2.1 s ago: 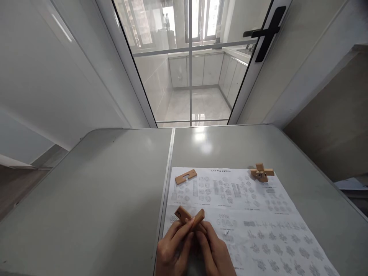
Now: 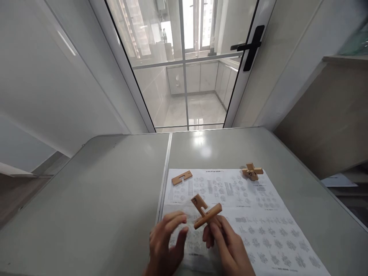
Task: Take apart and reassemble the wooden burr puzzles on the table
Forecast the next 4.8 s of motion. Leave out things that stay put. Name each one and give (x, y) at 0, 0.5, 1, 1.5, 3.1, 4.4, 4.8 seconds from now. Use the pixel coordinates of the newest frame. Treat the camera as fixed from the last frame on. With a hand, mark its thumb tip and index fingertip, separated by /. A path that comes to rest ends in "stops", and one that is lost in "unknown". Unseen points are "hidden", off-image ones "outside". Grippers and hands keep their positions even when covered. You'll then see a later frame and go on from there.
dark wooden cross puzzle: (206, 215) (204, 223) (204, 224) (200, 225) (200, 226) (206, 227) (250, 207)
flat slotted wooden piece: (182, 178) (182, 177) (200, 199) (204, 219) (202, 225) (206, 228) hidden
left hand: (184, 225)/(186, 217) (179, 180)/(176, 180) (189, 200)/(193, 212) (193, 218)/(192, 212) (194, 226)/(188, 225) (193, 226)/(188, 222) (181, 230)/(179, 229)
right hand: (214, 223)/(206, 232) (212, 233)/(202, 229) (209, 234)/(203, 234) (206, 238)/(199, 233) (206, 243)/(202, 242) unknown

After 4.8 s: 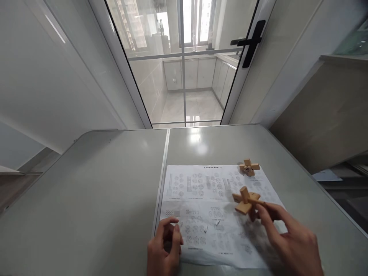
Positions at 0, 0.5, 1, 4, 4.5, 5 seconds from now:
dark wooden cross puzzle: (247, 201) (266, 184) (265, 185) stops
left hand: (180, 225)/(178, 224) (173, 225)/(173, 224) (174, 225)/(173, 225) (185, 218)/(185, 220) stops
right hand: (258, 212)/(257, 208) (277, 188)/(276, 189) (276, 189)/(274, 191) unknown

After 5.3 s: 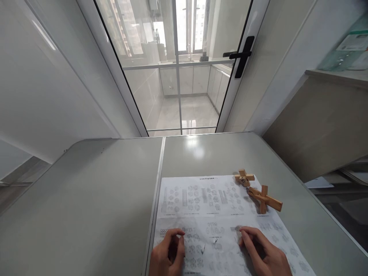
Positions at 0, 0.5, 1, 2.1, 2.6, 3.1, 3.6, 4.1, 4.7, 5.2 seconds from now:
light wooden burr puzzle: (244, 178) (244, 178) (244, 178) (210, 213) (204, 205) (204, 209) (202, 209) (204, 208) (200, 203) (202, 206)
left hand: (182, 238)/(183, 239) (182, 238)/(183, 239) (182, 238)/(184, 240) (205, 242)/(195, 207) (211, 223)/(207, 198) (214, 227)/(204, 202) (216, 225)/(200, 203) (217, 227)/(203, 200) (211, 215)/(199, 198) (213, 216)/(203, 203)
right hand: (242, 235)/(240, 235) (240, 236)/(239, 234) (238, 178)/(233, 179) (214, 223)/(225, 239) (210, 208)/(213, 232) (209, 213)/(212, 228) (209, 212)/(205, 214) (211, 210)/(204, 210) (205, 213)/(205, 196) (204, 215)/(203, 195)

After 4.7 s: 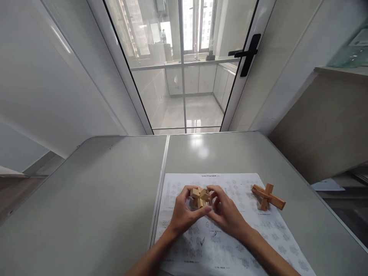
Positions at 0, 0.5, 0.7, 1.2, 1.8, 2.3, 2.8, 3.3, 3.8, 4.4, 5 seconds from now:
light wooden burr puzzle: (201, 197) (202, 199) (203, 200) (200, 201) (203, 200) (204, 201) (193, 190) (197, 193) (199, 193) (205, 199) (207, 201)
left hand: (210, 208)/(200, 193) (213, 209)/(203, 197) (212, 206)/(201, 198) (195, 190)/(204, 195) (198, 192)/(205, 193) (197, 191)/(200, 189) (190, 187)/(192, 182) (208, 205)/(197, 185) (208, 204)/(198, 185) (215, 217)/(207, 191) (218, 222)/(209, 193)
right hand: (206, 207)/(206, 191) (204, 209)/(204, 190) (204, 209)/(204, 190) (208, 205)/(204, 200) (203, 211)/(206, 193) (206, 210)/(209, 191) (209, 196)/(213, 180) (208, 199)/(208, 181) (208, 198)/(208, 182) (213, 196)/(208, 196) (215, 195)/(212, 200)

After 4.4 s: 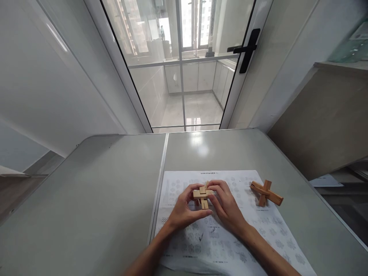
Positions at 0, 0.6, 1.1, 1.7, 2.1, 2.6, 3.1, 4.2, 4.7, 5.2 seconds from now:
light wooden burr puzzle: (203, 196) (205, 198) (205, 200) (197, 192) (201, 192) (202, 194) (205, 202) (205, 201) (175, 180) (165, 177)
left hand: (212, 214)/(205, 189) (216, 218)/(207, 190) (211, 211)/(208, 190) (199, 200)/(197, 179) (198, 201)/(198, 178) (199, 203)/(201, 181) (208, 217)/(209, 186) (208, 212)/(207, 191) (180, 183)/(172, 171) (170, 177)/(161, 169)
right hand: (211, 193)/(206, 194) (213, 192)/(210, 197) (214, 193)/(211, 203) (224, 180)/(219, 190) (216, 184)/(218, 196) (211, 187)/(206, 186) (208, 191)/(203, 192) (213, 188)/(209, 186) (213, 189)/(209, 187) (211, 190)/(207, 188)

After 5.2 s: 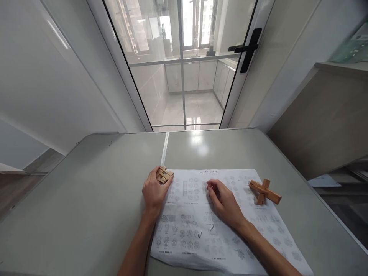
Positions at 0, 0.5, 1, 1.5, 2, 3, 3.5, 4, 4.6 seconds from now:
dark wooden cross puzzle: (265, 192) (265, 192) (265, 192) (265, 192) (211, 190) (193, 186) (194, 188) (194, 191) (192, 187)
left hand: (169, 176)/(160, 167) (168, 175)/(160, 167) (169, 177)/(160, 169) (166, 174)/(160, 169) (193, 192)/(193, 182) (196, 198)/(194, 174) (200, 198)/(194, 174) (200, 201)/(196, 177) (198, 194)/(191, 174)
right hand: (210, 189)/(207, 187) (232, 172)/(224, 177) (253, 175)/(244, 176) (253, 187)/(257, 187) (207, 202)/(217, 214) (198, 192)/(205, 206) (195, 196)/(203, 209) (196, 199)/(203, 210) (198, 195)/(197, 193)

